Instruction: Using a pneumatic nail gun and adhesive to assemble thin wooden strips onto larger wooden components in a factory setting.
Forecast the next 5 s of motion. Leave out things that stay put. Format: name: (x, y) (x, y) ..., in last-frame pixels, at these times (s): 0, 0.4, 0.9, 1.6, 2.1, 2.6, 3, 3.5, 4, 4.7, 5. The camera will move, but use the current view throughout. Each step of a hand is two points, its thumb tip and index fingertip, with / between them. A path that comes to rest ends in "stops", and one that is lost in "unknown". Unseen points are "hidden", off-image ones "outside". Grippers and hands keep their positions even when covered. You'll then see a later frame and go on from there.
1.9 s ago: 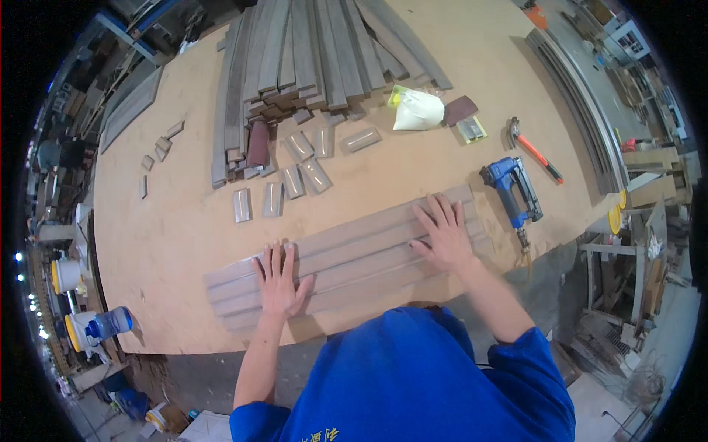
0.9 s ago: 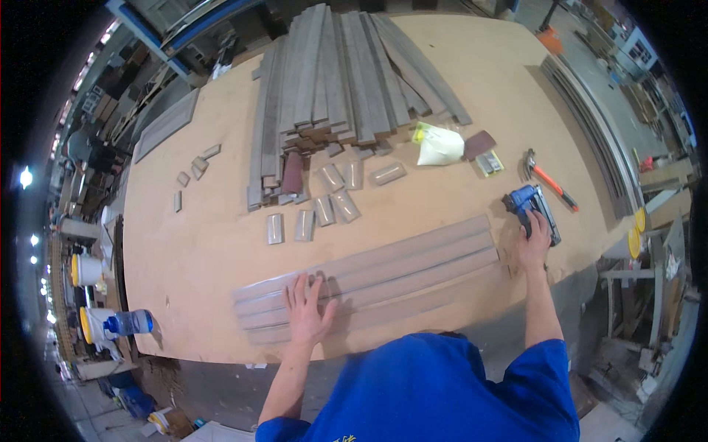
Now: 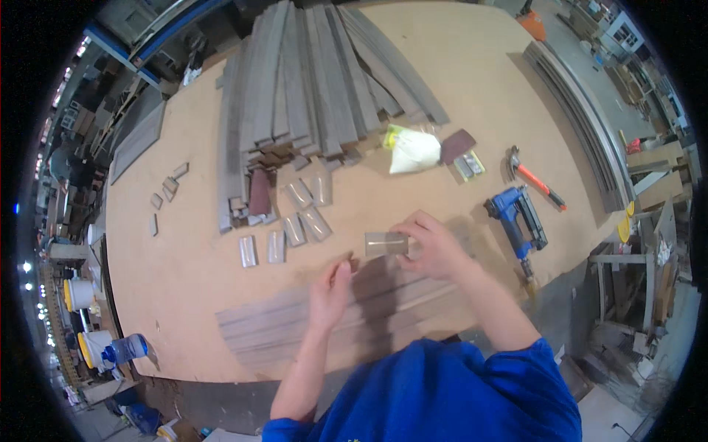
long wooden strip: (305, 294) (305, 294) (339, 274) (324, 277) (342, 271) (350, 268) (352, 265) (362, 261) stops
long wooden strip: (304, 313) (304, 313) (304, 313) (304, 313) (304, 313) (304, 313) (304, 313) (304, 313) (304, 313) (336, 308) (340, 310)
long wooden strip: (304, 330) (304, 330) (304, 330) (304, 330) (304, 330) (304, 330) (304, 330) (304, 330) (304, 330) (382, 314) (422, 306)
short glued wooden block: (386, 244) (444, 264) (493, 234) (451, 221) (450, 227) (449, 229) (446, 228) hidden hidden hidden hidden
short glued wooden block: (316, 224) (316, 224) (316, 224) (316, 224) (316, 224) (316, 224) (316, 224) (316, 221) (399, 235) (475, 246) (469, 244)
left hand: (344, 266)/(347, 260) (412, 263)/(416, 268) (408, 259)/(403, 244) (396, 262)/(393, 240) (415, 254)/(414, 229) (416, 257)/(416, 231) (413, 258)/(412, 233) (343, 233)/(319, 225) (398, 258)/(370, 235) (405, 302)/(408, 282) (413, 295)/(416, 276)
right hand: (402, 259)/(394, 233) (452, 280)/(452, 253) (490, 255)/(496, 231) (461, 231)/(455, 214) (451, 243)/(443, 221) (450, 244)/(442, 225) (447, 246)/(439, 224) (463, 247)/(459, 220) (439, 257)/(433, 237) (473, 238)/(469, 237) (473, 261)/(473, 239)

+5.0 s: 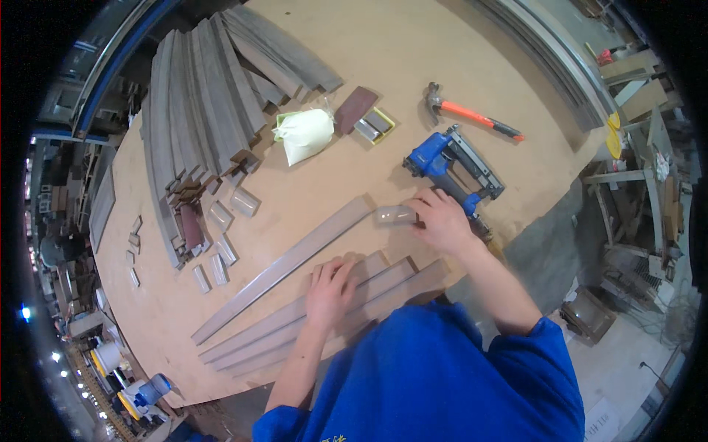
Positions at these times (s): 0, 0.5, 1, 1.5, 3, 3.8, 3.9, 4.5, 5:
long wooden strip: (299, 308) (291, 304) (296, 302) (298, 298) (288, 309) (289, 305) (289, 303) (296, 297) (293, 293)
short glued wooden block: (396, 215) (399, 220) (398, 219) (393, 234) (381, 257) (390, 238) (382, 244) (386, 241) (386, 233)
left hand: (355, 283)/(351, 262) (348, 282)/(342, 258) (359, 281)/(352, 254) (361, 271)/(352, 247) (356, 254)/(363, 256) (349, 283)/(339, 257) (355, 277)/(345, 249) (369, 267)/(361, 242) (365, 261)/(358, 235)
right hand: (414, 229)/(408, 205) (421, 227)/(404, 205) (420, 227)/(405, 206) (401, 250)/(386, 230) (408, 273)/(410, 249) (415, 239)/(407, 218) (402, 246)/(390, 224) (393, 255)/(382, 233) (392, 248)/(378, 226)

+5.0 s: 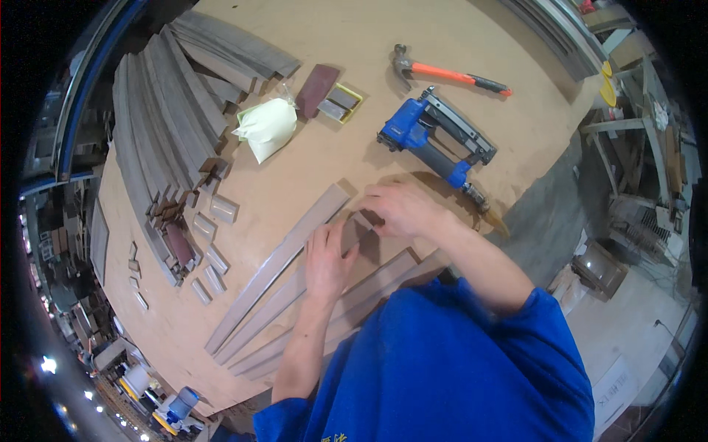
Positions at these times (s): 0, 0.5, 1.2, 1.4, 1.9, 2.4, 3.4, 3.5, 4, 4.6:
long wooden strip: (330, 311) (330, 311) (307, 305) (301, 313) (287, 327) (287, 327) (287, 327) (287, 327) (287, 327) (307, 329)
short glued wooden block: (217, 260) (217, 260) (217, 260) (217, 260) (215, 254) (319, 279) (356, 285) (357, 283) (419, 225) (388, 252)
left hand: (355, 249)/(343, 223) (354, 245)/(341, 220) (356, 299)/(339, 272) (361, 298)/(343, 273) (230, 249)/(199, 246) (329, 282)/(290, 239) (336, 278)/(337, 261) (340, 285)/(338, 263) (377, 299)/(375, 280) (361, 291)/(347, 271)
right hand: (381, 231)/(363, 210) (379, 227)/(358, 207) (420, 246)/(403, 226) (428, 252)/(410, 235) (417, 244)/(408, 222) (367, 280)/(348, 250) (383, 291)/(375, 265) (387, 286)/(380, 260) (438, 234)/(438, 207) (400, 253)/(380, 236)

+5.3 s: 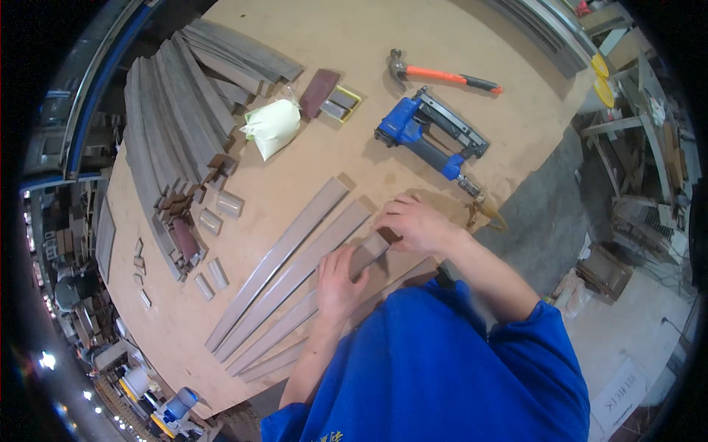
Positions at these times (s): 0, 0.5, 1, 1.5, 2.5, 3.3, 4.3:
short glued wooden block: (218, 274) (218, 274) (218, 274) (218, 274) (221, 267) (388, 269) (381, 286)
left hand: (365, 270)/(353, 249) (363, 272)/(352, 248) (364, 269)/(352, 247) (365, 267)/(352, 243) (233, 269)/(219, 268) (354, 261)/(362, 249) (380, 300)/(370, 266)
right hand: (397, 247)/(378, 228) (397, 248)/(378, 228) (394, 247)/(377, 228) (395, 244)/(380, 226) (428, 260)/(412, 245) (411, 249)/(387, 254) (406, 286)/(398, 263)

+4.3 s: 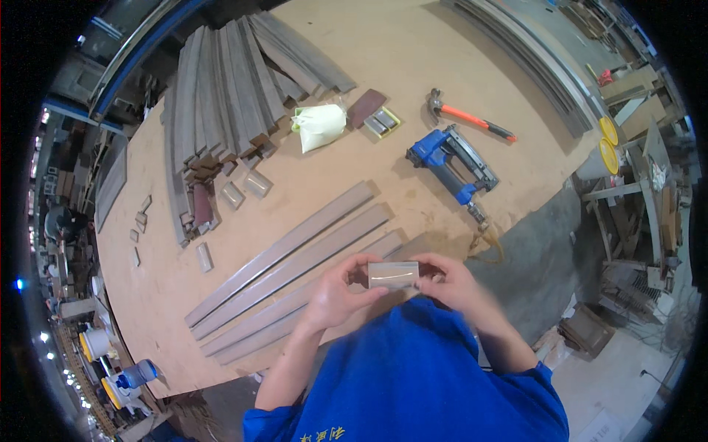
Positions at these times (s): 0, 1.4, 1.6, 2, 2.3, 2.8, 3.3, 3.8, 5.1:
blue pneumatic nail gun: (451, 162) (451, 162) (451, 162) (451, 162) (451, 162) (451, 162) (451, 162) (451, 162) (461, 278)
long wooden strip: (301, 320) (321, 323) (320, 323) (325, 316) stops
short glued wooden block: (393, 275) (418, 262) (414, 266) (418, 263) (420, 262) (422, 273) (420, 272) (421, 279) hidden
left hand: (386, 293)/(382, 261) (383, 306)/(375, 281) (385, 304)/(379, 280) (392, 295)/(387, 271) (390, 297)/(386, 272) (386, 298)/(382, 273) (386, 296)/(382, 272) (389, 291)/(383, 269) (396, 294)/(389, 269)
right hand: (413, 284)/(407, 265) (437, 265)/(423, 248) (427, 277)/(412, 260) (422, 283)/(408, 259) (421, 282)/(406, 260) (411, 293)/(412, 280) (412, 288)/(414, 278) (415, 288)/(415, 279) (450, 296)/(443, 255)

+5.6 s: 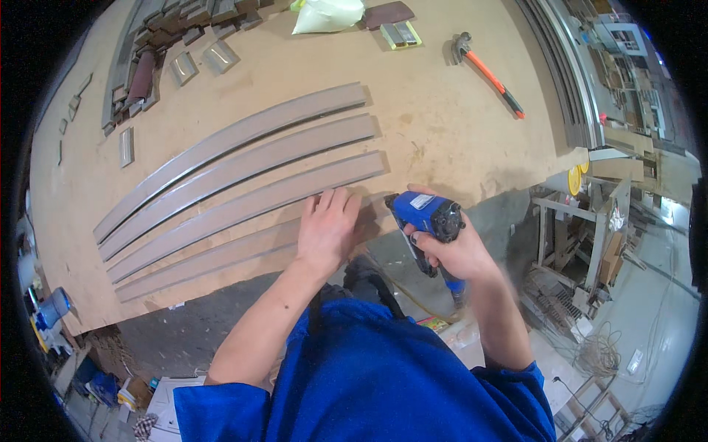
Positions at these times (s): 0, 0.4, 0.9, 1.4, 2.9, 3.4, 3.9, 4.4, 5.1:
blue pneumatic nail gun: (427, 223) (432, 232) (426, 237) (431, 244) (406, 243) (409, 240) (460, 143) (442, 150) (453, 145)
long wooden strip: (254, 243) (254, 242) (254, 241) (254, 241) (255, 243) (254, 243) (245, 246) (236, 260) (236, 260)
left hand: (358, 231)/(359, 197) (356, 228)/(357, 198) (355, 229)/(357, 198) (354, 231)/(355, 200) (350, 233)/(348, 202) (350, 234)/(347, 202) (344, 227)/(338, 196) (325, 194)/(324, 162) (336, 194)/(334, 164)
right hand: (416, 239)/(409, 194) (419, 249)/(415, 201) (413, 257)/(409, 211) (412, 269)/(415, 216) (384, 267)/(382, 217) (389, 263)/(390, 216) (434, 158)/(449, 123) (371, 202)/(370, 176) (436, 148)/(460, 107)

